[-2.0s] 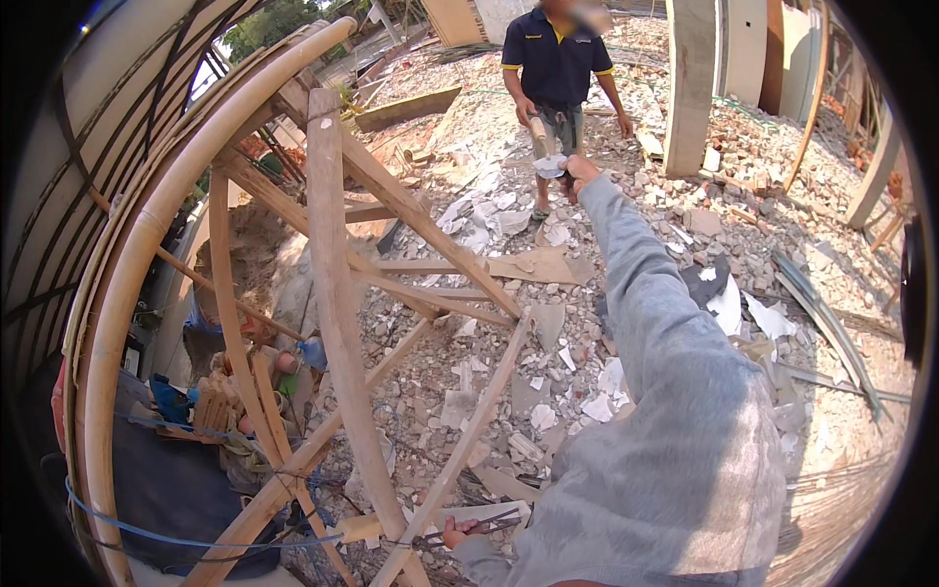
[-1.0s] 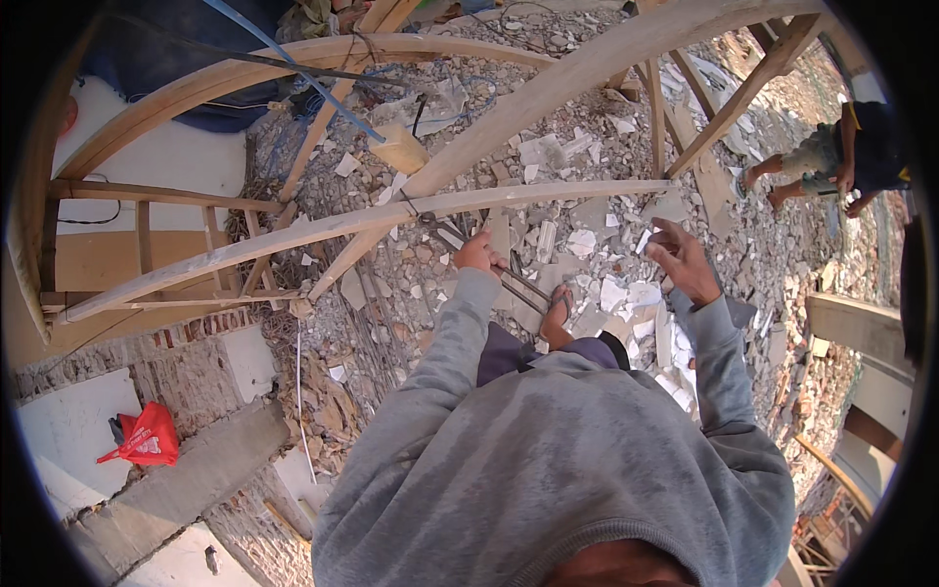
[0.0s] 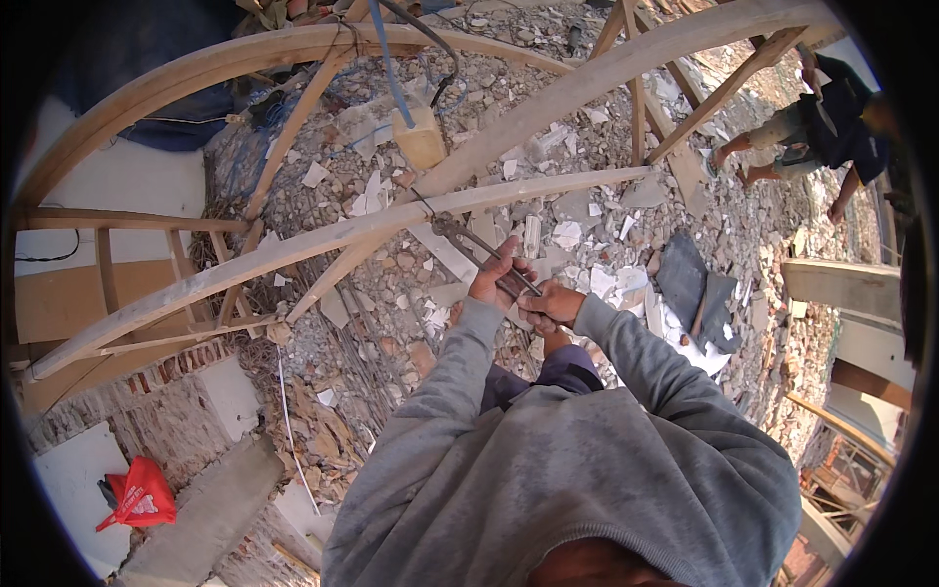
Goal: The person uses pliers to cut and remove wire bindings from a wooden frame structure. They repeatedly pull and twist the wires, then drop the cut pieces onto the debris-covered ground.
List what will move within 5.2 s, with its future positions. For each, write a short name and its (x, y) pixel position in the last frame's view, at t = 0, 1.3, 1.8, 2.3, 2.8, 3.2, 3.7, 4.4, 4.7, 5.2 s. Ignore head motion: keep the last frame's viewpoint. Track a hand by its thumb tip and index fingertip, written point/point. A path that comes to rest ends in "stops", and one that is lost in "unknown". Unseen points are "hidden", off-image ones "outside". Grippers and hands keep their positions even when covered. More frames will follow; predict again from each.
long metal pliers: (481, 254) (473, 283) (471, 275) (468, 265) (475, 260) (473, 264) (465, 263) (474, 254) (474, 258) (458, 276)
left hand: (506, 252)/(514, 238) (477, 244)/(489, 252) (540, 225)/(544, 235) (493, 256)/(498, 255) (497, 262)/(501, 252) (493, 269)/(489, 255) (495, 266)/(500, 261) (511, 251)/(508, 254) (505, 262)/(493, 251) (471, 272)/(488, 263)
right hand: (522, 302)/(528, 314) (480, 299)/(492, 310) (525, 269)/(533, 280) (497, 330)/(508, 326) (509, 314)/(515, 314) (504, 316)/(507, 319) (490, 331)/(494, 339) (517, 313)/(527, 306) (507, 306)/(510, 290) (472, 328)/(463, 345)

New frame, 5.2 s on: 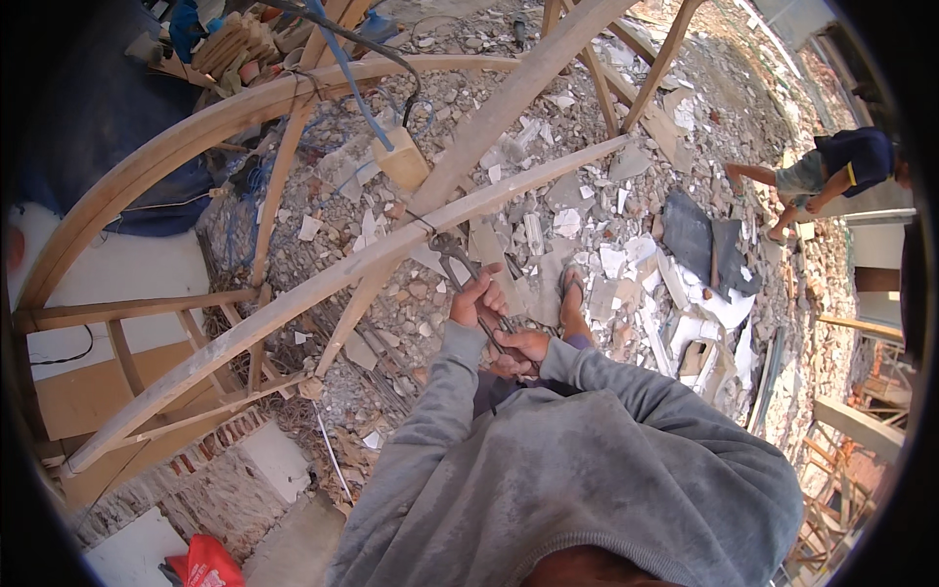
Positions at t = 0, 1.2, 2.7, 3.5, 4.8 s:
long metal pliers: (472, 286) (513, 259) (463, 264) (472, 284) (484, 269)
left hand: (484, 279)/(498, 267) (463, 239)/(453, 234) (496, 258)/(497, 260) (481, 272)/(488, 269) (505, 266)/(497, 259)
right hand: (499, 333)/(494, 352) (559, 312)/(543, 288) (511, 322)/(526, 318) (505, 336)/(505, 353) (522, 319)/(513, 296)

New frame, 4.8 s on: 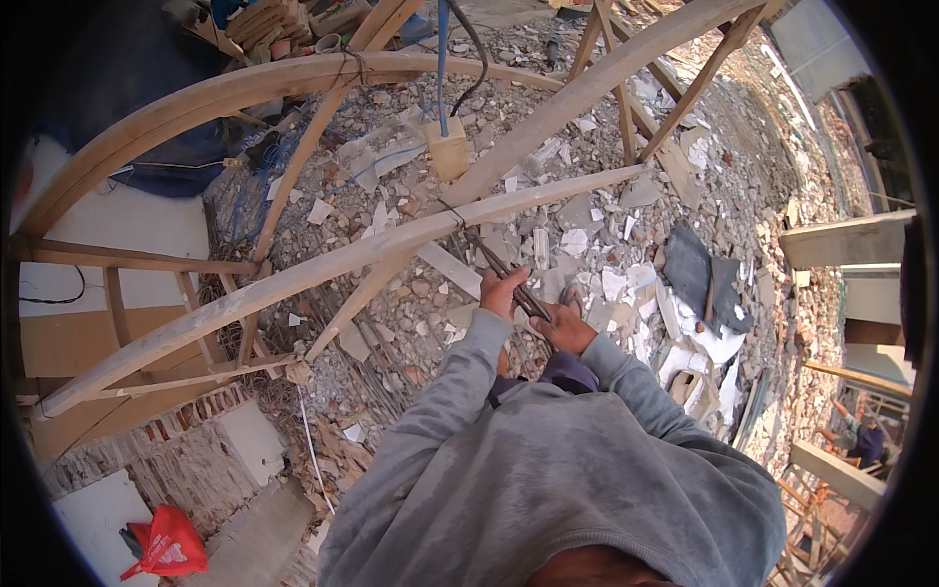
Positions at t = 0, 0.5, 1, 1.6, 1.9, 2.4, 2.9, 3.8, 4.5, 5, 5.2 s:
long metal pliers: (502, 270) (511, 277) (516, 261) (527, 253) (491, 261) (575, 203) (689, 45) (716, 110) (673, 9) outside outside
left hand: (523, 269)/(515, 262) (534, 275)/(521, 273) (406, 231)/(386, 216) (390, 238)/(391, 235) (374, 260)/(353, 240) (514, 214)/(493, 172) outside (738, 170)/(758, 153) (657, 29)/(643, 6) outside outside
right hand: (533, 322)/(525, 300) (545, 328)/(537, 312) (556, 308)/(558, 313) (568, 291)/(561, 276) (510, 309)/(509, 282) (575, 271)/(573, 234) (666, 239)/(665, 214) (718, 224)/(717, 215) (684, 108)/(681, 92) (650, 111)/(640, 98) (653, 109)/(645, 103)

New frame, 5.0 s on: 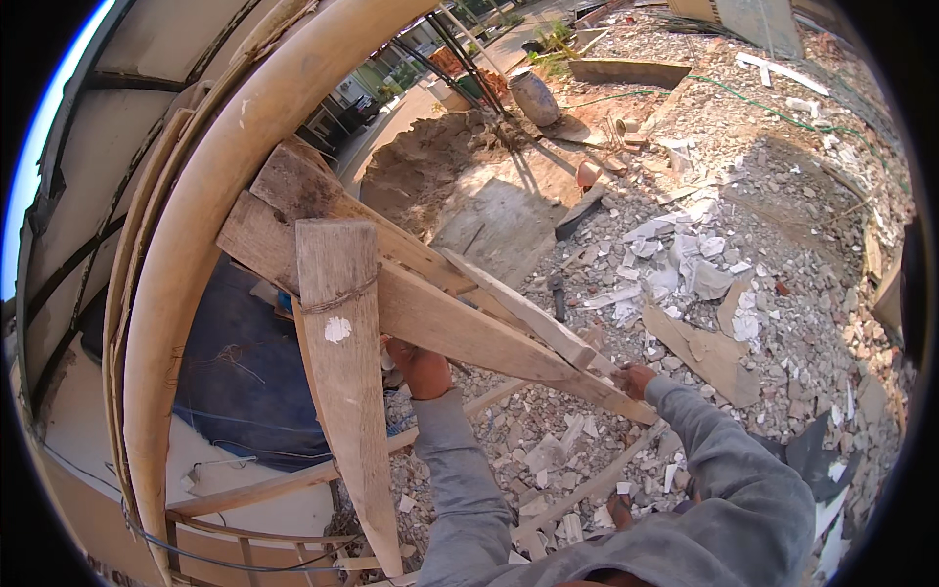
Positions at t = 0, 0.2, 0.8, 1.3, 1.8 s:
long metal pliers: (439, 306) (427, 252) (536, 306) (554, 310) (554, 310)
short piece of tie wire: hidden hidden (701, 346) (772, 293) (760, 400)
left hand: (434, 316)/(417, 297) (367, 336)/(360, 304) (522, 333)/(514, 311) (672, 413)/(649, 381) (710, 440)/(705, 435)
right hand: (621, 386)/(608, 375) (621, 386)/(612, 381) (725, 333)/(721, 341) (798, 289)/(792, 292) (809, 366)/(802, 367)

